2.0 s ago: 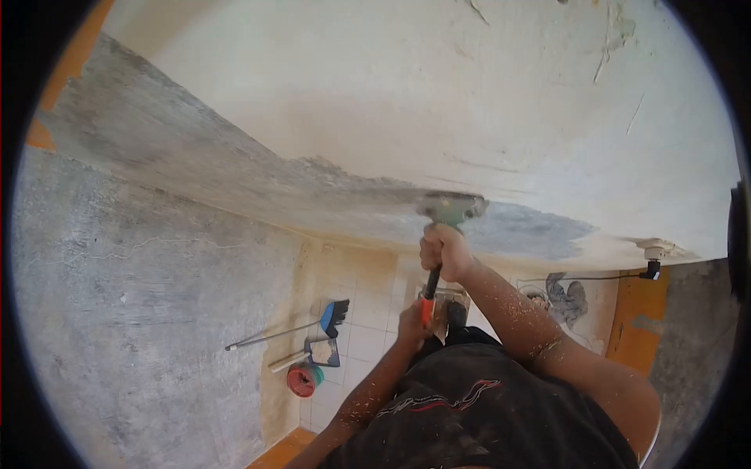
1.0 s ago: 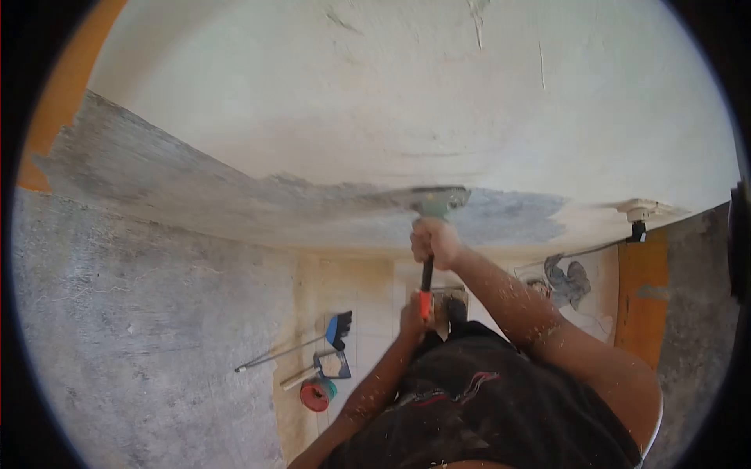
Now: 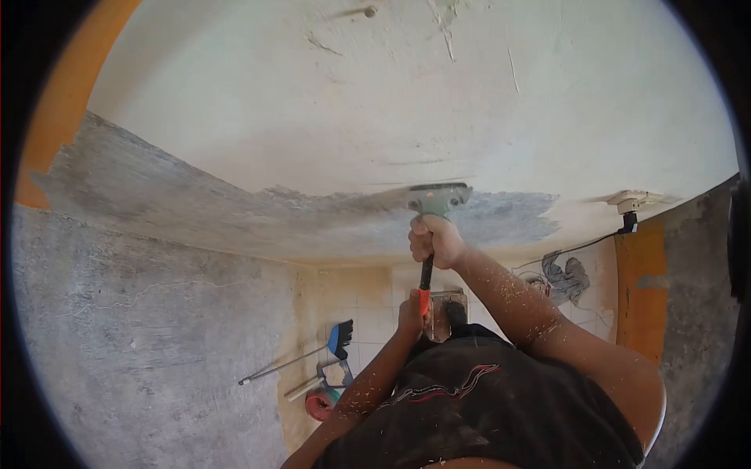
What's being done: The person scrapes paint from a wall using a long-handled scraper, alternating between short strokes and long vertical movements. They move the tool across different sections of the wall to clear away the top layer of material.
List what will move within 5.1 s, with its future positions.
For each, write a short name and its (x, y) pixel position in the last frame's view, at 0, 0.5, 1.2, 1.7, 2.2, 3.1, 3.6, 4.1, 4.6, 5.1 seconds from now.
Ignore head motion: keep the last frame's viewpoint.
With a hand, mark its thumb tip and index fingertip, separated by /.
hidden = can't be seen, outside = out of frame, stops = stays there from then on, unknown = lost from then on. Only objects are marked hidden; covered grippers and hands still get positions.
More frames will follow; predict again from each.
long-handled paint scraper with black and orange handle: (428, 256) (433, 263) (424, 260) (421, 263) (410, 259) (403, 271) (399, 268) (394, 261) (399, 276) (396, 267)
left hand: (411, 289)/(429, 309) (418, 297)/(436, 319) (409, 293)/(425, 311) (403, 295)/(421, 316) (398, 292)/(415, 312) (393, 303)/(408, 325) (390, 300)/(405, 322) (389, 299)/(398, 315) (394, 312)/(403, 324) (388, 300)/(402, 321)
right hand: (417, 227)/(437, 233) (417, 238)/(434, 242) (407, 231)/(424, 237) (406, 235)/(424, 240) (390, 228)/(411, 235) (385, 240)/(404, 246) (376, 241)/(397, 245) (377, 233)/(397, 240) (380, 245)/(400, 250) (375, 240)/(396, 243)

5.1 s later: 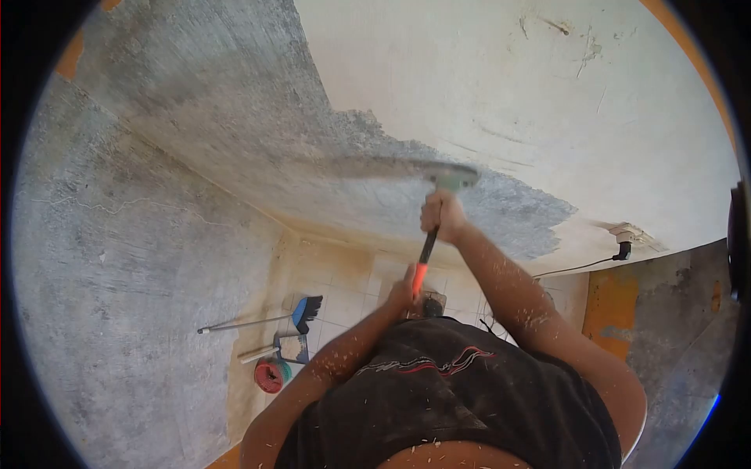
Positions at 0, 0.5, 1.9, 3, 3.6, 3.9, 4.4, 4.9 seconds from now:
long-handled paint scraper with black and orange handle: (434, 230) (432, 221) (440, 219) (443, 221) (442, 223) (439, 238) (433, 216) (431, 209)
left hand: (411, 262)/(417, 288) (405, 254)/(414, 279) (443, 270)/(436, 283) (448, 273)/(440, 288) (448, 274)/(443, 290) (449, 284)/(440, 298) (445, 275)/(437, 288) (444, 269)/(435, 286)
right hand: (429, 197)/(446, 205) (430, 189)/(446, 198) (429, 185)/(446, 193) (432, 192)/(451, 196) (428, 195)/(443, 198) (425, 201)/(440, 203) (419, 189)/(434, 190) (418, 182)/(435, 186)

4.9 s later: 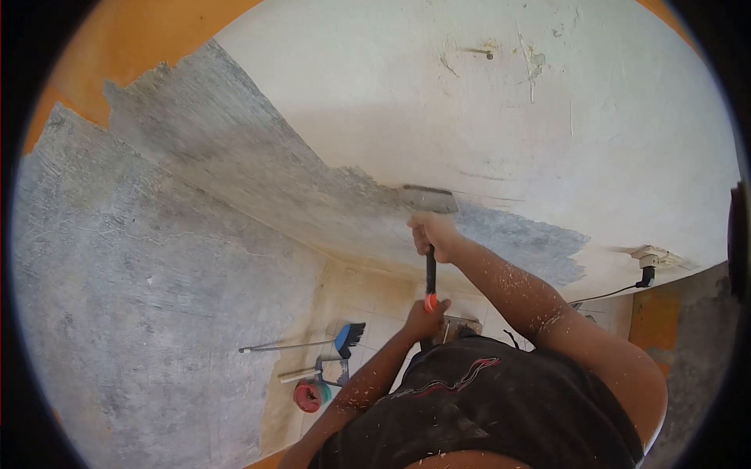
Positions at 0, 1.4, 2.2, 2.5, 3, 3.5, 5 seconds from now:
long-handled paint scraper with black and orange handle: (431, 250) (431, 269) (394, 244) (392, 254) (386, 262) (395, 253) (392, 248)
left hand: (450, 305)/(441, 322) (443, 318)/(441, 327) (401, 301)/(409, 307) (396, 304)/(405, 311) (393, 306)/(395, 319) (397, 301)/(399, 316) (403, 297)/(405, 314)
right hand: (411, 226)/(428, 229) (411, 242)/(425, 245) (369, 221)/(387, 223) (366, 225)/(382, 229) (367, 232)/(382, 235) (376, 226)/(392, 230) (370, 218)/(388, 222)

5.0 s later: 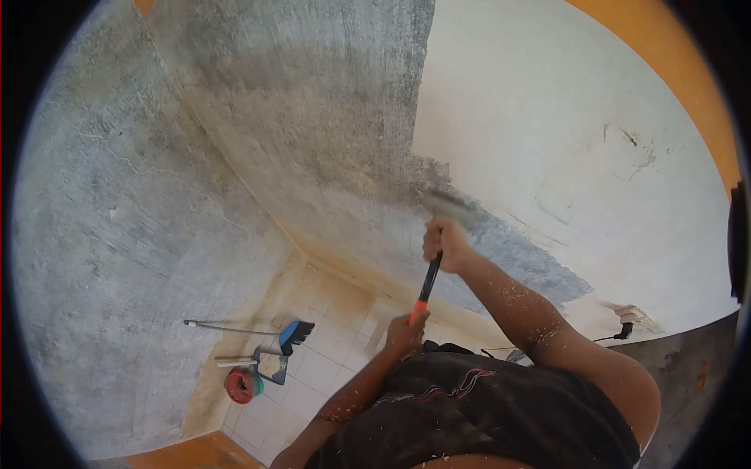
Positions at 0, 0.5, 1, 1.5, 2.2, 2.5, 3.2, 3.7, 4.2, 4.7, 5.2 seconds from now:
long-handled paint scraper with black and orange handle: (437, 257) (433, 246) (433, 236) (431, 257) (437, 240) (438, 222) (422, 260) (422, 245) (432, 245) (431, 258) (433, 239)
left hand: (428, 309)/(423, 326) (427, 304)/(419, 323) (426, 296)/(420, 318) (426, 306)/(423, 327) (427, 296)/(419, 317) (426, 277)/(418, 300) (418, 306)/(412, 327) (415, 298)/(407, 318) (425, 300)/(414, 315) (423, 304)/(413, 323) (424, 292)/(415, 312)
right hand: (429, 220)/(447, 230) (424, 210)/(442, 217) (422, 202)/(441, 212) (422, 219)/(439, 229) (429, 204)/(446, 216) (430, 186)/(450, 198) (414, 227)/(428, 237) (414, 212)/(428, 225) (428, 208)/(446, 220) (427, 221)/(444, 228) (429, 201)/(446, 211)

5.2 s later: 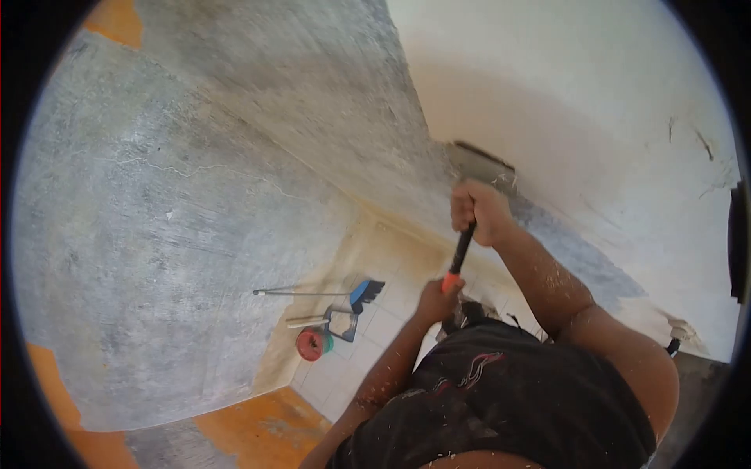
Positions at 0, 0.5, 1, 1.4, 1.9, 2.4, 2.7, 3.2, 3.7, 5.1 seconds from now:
long-handled paint scraper with black and orange handle: (468, 229) (463, 227) (468, 245) (467, 242) (458, 224) (443, 214) (452, 219) (437, 207) (442, 200) (455, 223)
left hand: (461, 281)/(453, 300) (456, 285)/(448, 303) (461, 295)/(455, 314) (459, 297)/(454, 312) (453, 291)/(445, 309) (443, 283)/(430, 306) (455, 290)/(441, 310) (443, 278)/(428, 298) (442, 275)/(428, 296) (456, 294)/(442, 310)
right hand: (455, 193)/(476, 204) (454, 195)/(472, 206) (454, 206)/(470, 217) (453, 203)/(471, 212) (446, 188)/(465, 200) (433, 173)/(454, 188) (437, 188)/(456, 200) (428, 173)/(446, 185) (433, 163)/(452, 179) (442, 187)/(457, 199)

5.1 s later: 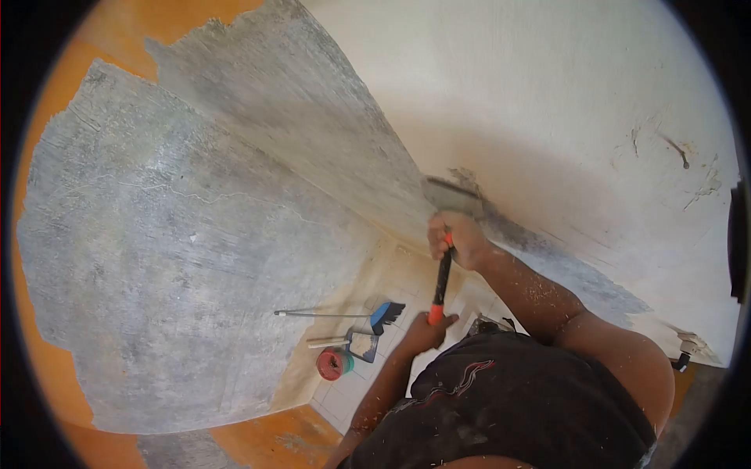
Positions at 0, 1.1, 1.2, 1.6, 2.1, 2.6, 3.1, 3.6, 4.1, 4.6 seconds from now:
long-handled paint scraper with black and orange handle: (448, 250) (430, 232) (429, 231) (423, 228) (421, 215) (420, 226) (427, 238) (426, 248) (435, 254) (444, 252)
left hand: (454, 316)/(441, 332) (444, 306)/(434, 318) (439, 305)/(427, 319) (434, 299)/(422, 315) (436, 293)/(423, 310) (410, 298)/(418, 308) (378, 306)/(413, 299) (387, 313)/(409, 312) (396, 308)/(419, 308) (416, 306)/(435, 305)
right hand: (431, 218)/(445, 229) (413, 202)/(433, 212) (412, 202)/(429, 212) (408, 199)/(423, 209) (404, 188)/(422, 203) (403, 191)/(423, 203) (411, 201)/(428, 212) (411, 214)/(424, 222) (417, 215)/(430, 224) (420, 213)/(436, 224)

